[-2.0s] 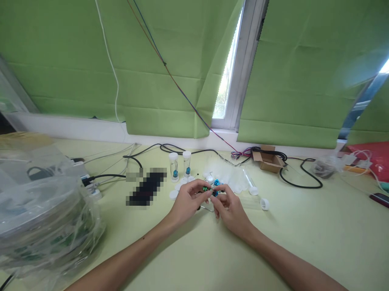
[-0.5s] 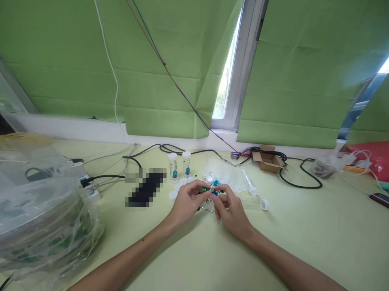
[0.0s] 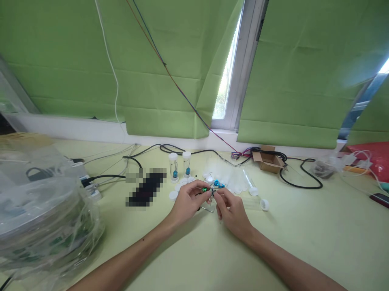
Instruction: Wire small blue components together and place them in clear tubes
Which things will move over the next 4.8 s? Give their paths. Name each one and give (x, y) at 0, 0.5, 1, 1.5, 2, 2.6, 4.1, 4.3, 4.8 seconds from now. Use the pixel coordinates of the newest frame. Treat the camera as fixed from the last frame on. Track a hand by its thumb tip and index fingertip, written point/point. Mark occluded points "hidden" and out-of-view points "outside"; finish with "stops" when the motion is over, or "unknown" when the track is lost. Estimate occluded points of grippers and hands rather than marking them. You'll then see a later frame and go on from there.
green bell with wire and black clip: (205, 190) (209, 194) stops
left hand: (214, 192)/(212, 190) (209, 188)/(212, 192) (209, 188)/(211, 191) (208, 186)/(211, 190) (206, 184)/(197, 168) (213, 189)/(209, 189) (212, 188)/(208, 190) (213, 189)/(208, 192) (210, 187)/(207, 192)

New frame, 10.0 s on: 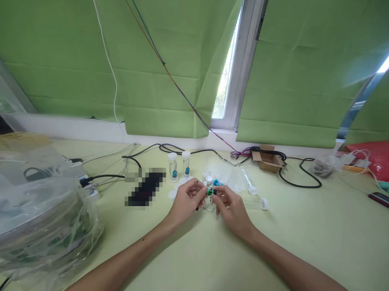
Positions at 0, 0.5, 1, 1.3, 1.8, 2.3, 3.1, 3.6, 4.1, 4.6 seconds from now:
right hand: (213, 195)/(212, 193) (213, 193)/(213, 193) (215, 192)/(213, 198) (215, 193)/(213, 200) (213, 195)/(212, 192) (215, 192)/(213, 199) (213, 197)/(213, 192) (214, 194)/(213, 197) (216, 192)/(215, 203) (214, 194)/(213, 196)

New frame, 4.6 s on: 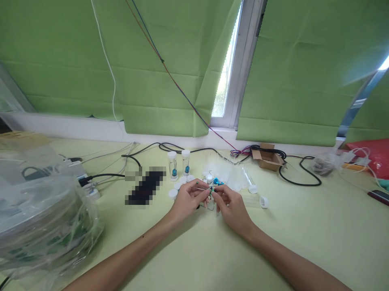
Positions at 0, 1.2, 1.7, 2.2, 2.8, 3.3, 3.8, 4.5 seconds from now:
green bell with wire and black clip: (211, 191) (212, 191) (211, 191) (211, 191) (211, 193) (207, 192) (209, 198) (210, 200)
left hand: (212, 191)/(210, 191) (213, 191)/(210, 193) (212, 189)/(209, 182) (210, 188)/(197, 167) (210, 189)/(201, 174) (208, 185)/(200, 174) (213, 189)/(211, 184) (214, 192)/(214, 189)
right hand: (214, 193)/(212, 194) (213, 193)/(214, 196) (212, 193)/(212, 196) (211, 194)/(211, 198) (210, 197)/(209, 204) (218, 187)/(216, 196) (217, 187)/(218, 181) (221, 184)/(216, 193)

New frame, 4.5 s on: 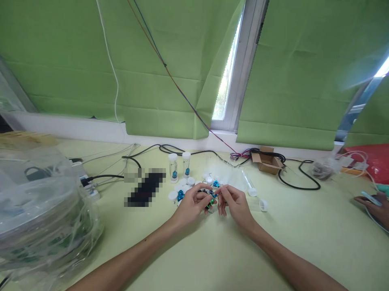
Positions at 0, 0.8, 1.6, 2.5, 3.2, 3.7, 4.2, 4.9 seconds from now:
green bell with wire and black clip: (211, 203) (210, 209) (210, 217) (210, 217) (221, 197) (230, 186) (224, 190) (213, 195)
clear plastic tube: hidden hidden (205, 163) (201, 176) (202, 190) (204, 191) (205, 195) (206, 197)
left hand: (215, 195)/(214, 191) (209, 189)/(210, 190) (211, 167)/(201, 155) (207, 178)/(203, 171) (204, 194)/(204, 183) (205, 197)/(207, 187) (208, 202)/(212, 190) (209, 201)/(212, 189)
right hand: (222, 187)/(217, 196) (217, 196)/(217, 211) (211, 209)/(222, 222) (211, 207)/(221, 219) (230, 187)/(232, 202) (249, 178)/(246, 192) (243, 180)/(241, 192) (229, 182)/(230, 193)

